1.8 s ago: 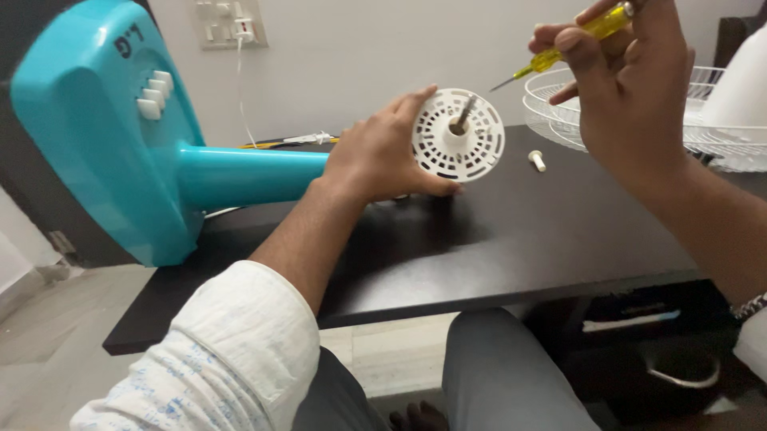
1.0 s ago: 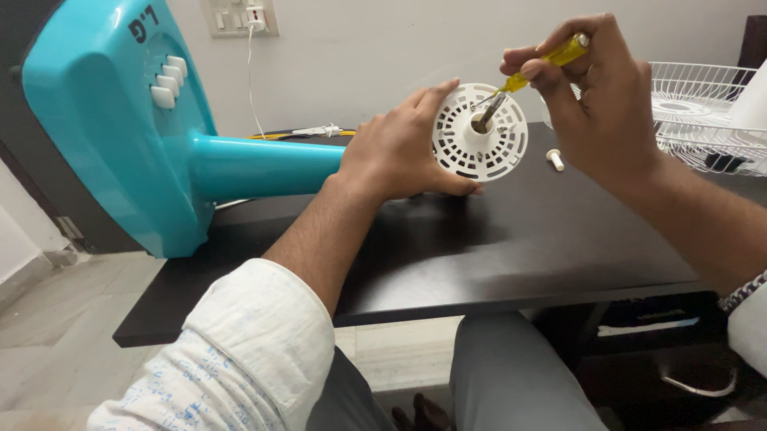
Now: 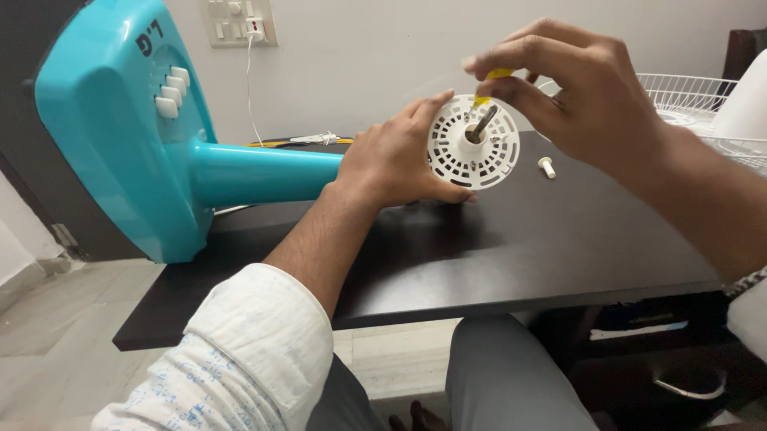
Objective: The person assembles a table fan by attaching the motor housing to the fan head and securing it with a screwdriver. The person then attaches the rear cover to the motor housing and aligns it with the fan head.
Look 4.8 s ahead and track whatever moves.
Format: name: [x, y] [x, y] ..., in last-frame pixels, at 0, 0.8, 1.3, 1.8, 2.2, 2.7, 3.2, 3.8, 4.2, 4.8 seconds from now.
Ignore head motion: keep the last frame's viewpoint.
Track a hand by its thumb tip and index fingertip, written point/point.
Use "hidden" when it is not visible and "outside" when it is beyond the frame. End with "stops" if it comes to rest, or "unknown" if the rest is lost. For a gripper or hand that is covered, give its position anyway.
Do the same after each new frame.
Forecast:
yellow screwdriver: [487, 90] [512, 71] [516, 76] [507, 74] [491, 76] [485, 75] [479, 79] [475, 76] [491, 71] [488, 71]
right hand: [489, 87]/[481, 51] [507, 78]/[491, 46] [506, 76]/[504, 30] [511, 71]/[503, 28] [498, 69]/[482, 36] [505, 56]/[493, 36] [500, 76]/[480, 42] [498, 88]/[476, 46] [494, 81]/[498, 38] [523, 67]/[495, 21]

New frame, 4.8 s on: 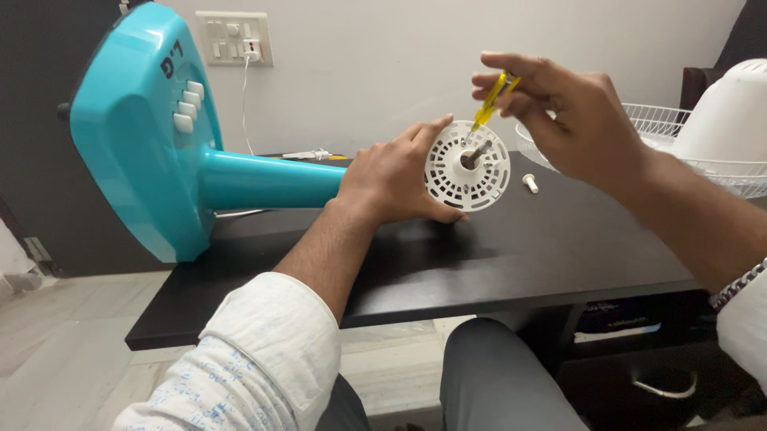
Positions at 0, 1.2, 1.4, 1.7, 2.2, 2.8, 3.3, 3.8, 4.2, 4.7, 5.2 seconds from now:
teal table fan body with motor: [248, 181] [248, 182] [249, 182] [251, 181] [255, 176] [268, 173] [269, 174] [270, 179] [262, 180] [238, 181] [254, 122]
yellow screwdriver: hidden [481, 110] [486, 111] [553, 75] [585, 170] [620, 218] stops
left hand: [457, 226]/[446, 113] [459, 226]/[443, 114] [458, 225]/[443, 115] [459, 226]/[445, 114] [456, 234]/[462, 119] [446, 234]/[463, 121] [439, 236]/[466, 131] [455, 198]/[457, 127] [390, 168]/[379, 154] [355, 223]/[335, 193] [357, 162]/[358, 111]
right hand: [512, 96]/[488, 56] [487, 93]/[492, 63] [488, 91]/[497, 63] [565, 31]/[566, 26] [580, 179]/[565, 146] [570, 162]/[581, 143] [630, 68]/[621, 23] [686, 26]/outside outside [504, 142]/[489, 194] [478, 153]/[475, 187]

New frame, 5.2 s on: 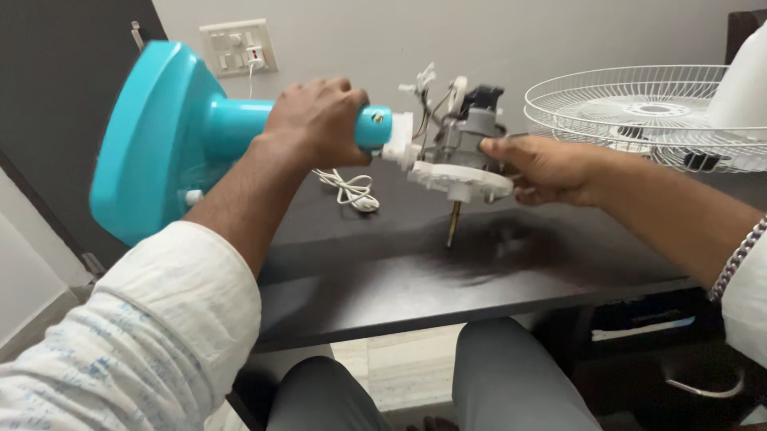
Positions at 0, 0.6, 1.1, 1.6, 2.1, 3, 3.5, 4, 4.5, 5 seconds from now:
teal table fan body with motor: [252, 128] [287, 119] [277, 133] [277, 149] [275, 166] [270, 173] stops
white vented rear motor cover: [743, 84] [743, 84] [743, 84] [743, 84] [743, 84] [743, 84] outside hidden [597, 138] [562, 143]
left hand: [361, 160]/[359, 109] [340, 142]/[361, 52] [356, 163]/[389, 97] [352, 175]/[381, 118] [350, 196]/[375, 133] [466, 179]/[472, 77] [538, 133]/[542, 63] [538, 110]/[515, 57] [482, 87]/[481, 107] [444, 111]/[421, 86]
right hand: [485, 141]/[486, 176] [486, 172]/[497, 93] [492, 190]/[493, 125] [503, 175]/[499, 132] [503, 147]/[509, 146] outside [736, 67]/outside outside [561, 222]/[725, 79] [539, 238]/[659, 103]

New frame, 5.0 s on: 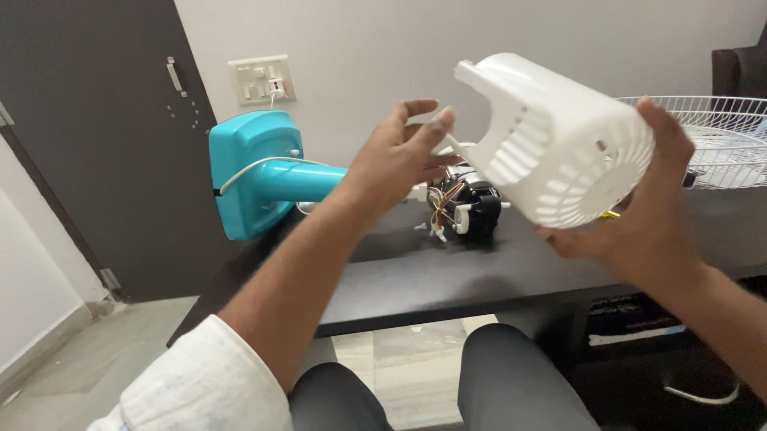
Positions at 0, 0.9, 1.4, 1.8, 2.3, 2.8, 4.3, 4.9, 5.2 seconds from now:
teal table fan body with motor: [306, 182] [305, 162] [307, 134] [301, 128] [299, 130] [299, 135] [295, 140] [288, 129] [305, 142]
white vented rear motor cover: [557, 141] [609, 179] [570, 188] [512, 179] [521, 177] [514, 169] [499, 182] [490, 168] [496, 162]
left hand: [455, 122]/[433, 102] [396, 189]/[367, 163] [400, 170]/[372, 141] [400, 169]/[373, 139] [400, 173]/[375, 139] [401, 177]/[376, 145] [399, 181]/[375, 150] [396, 174]/[374, 140] [391, 174]/[359, 141]
right hand: [542, 237]/[641, 112] [619, 246]/[674, 134] [580, 259]/[632, 144] [511, 250]/[557, 145] [531, 245]/[563, 139] [530, 231]/[556, 127] [512, 245]/[532, 147] [500, 219]/[518, 132] [506, 214]/[525, 127]

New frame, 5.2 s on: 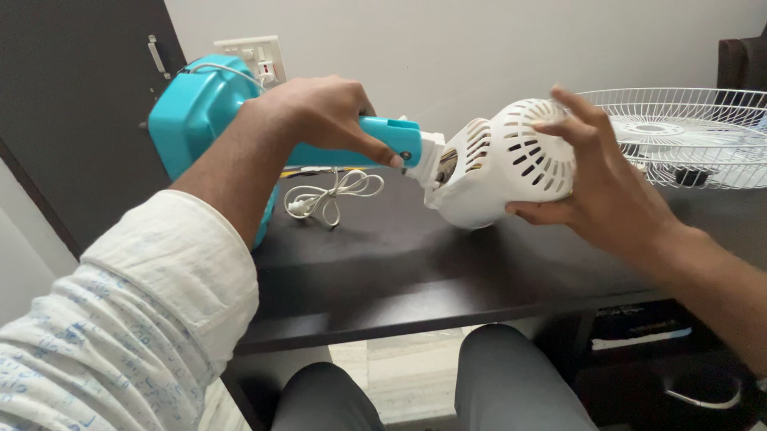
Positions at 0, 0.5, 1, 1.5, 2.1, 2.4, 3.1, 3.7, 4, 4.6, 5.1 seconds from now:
teal table fan body with motor: [294, 138] [297, 147] [302, 131] [308, 165] [275, 182] [283, 186] [292, 180] [291, 178] [290, 180] [281, 188] [277, 196]
white vented rear motor cover: [506, 162] [510, 138] [511, 111] [483, 125] [463, 145] [458, 149] [463, 142] [466, 140] [465, 138] [469, 190] [474, 185]
left hand: [389, 174]/[355, 138] [393, 148]/[353, 130] [400, 124]/[366, 138] [397, 162]/[369, 142] [381, 206]/[377, 187] [396, 214]/[397, 156] [441, 208]/[436, 144] [450, 205]/[441, 145] [452, 200]/[446, 140] [452, 188]/[439, 135] [452, 187]/[438, 130]
right hand: [512, 218]/[535, 123] [523, 232]/[566, 127] [508, 206]/[530, 104] [498, 189]/[505, 121] [492, 183]/[489, 144] [489, 181]/[492, 148] [496, 217]/[506, 140] [490, 209]/[484, 198] [495, 185]/[497, 179] [510, 134]/[503, 124] [499, 112]/[491, 100]

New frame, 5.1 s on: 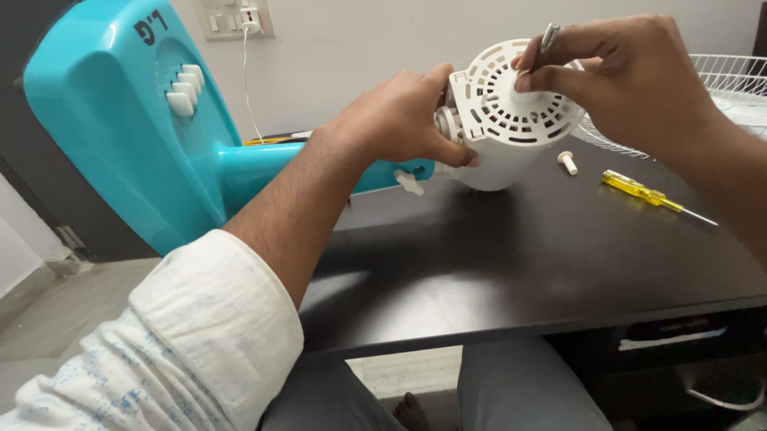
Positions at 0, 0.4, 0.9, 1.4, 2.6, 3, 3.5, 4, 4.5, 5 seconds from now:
white vented rear motor cover: [494, 165] [491, 168] [492, 166] [490, 174] [481, 179] [479, 178] [481, 179] [479, 179] [480, 178] [485, 174]
left hand: [467, 166]/[452, 95] [473, 167]/[450, 81] [488, 156]/[450, 64] [507, 171]/[498, 44] [520, 159]/[494, 46] [519, 167]/[503, 49] [527, 159]/[492, 35] [526, 163]/[494, 43] [526, 159]/[498, 46] [519, 163]/[495, 61]
right hand: [534, 75]/[525, 59] [522, 82]/[516, 66] [550, 102]/[579, 12] [499, 165]/[514, 69] [490, 173]/[539, 61] [495, 171]/[530, 70] [490, 167]/[536, 64] [485, 174]/[528, 73] [486, 172]/[529, 69] [498, 168]/[516, 72]

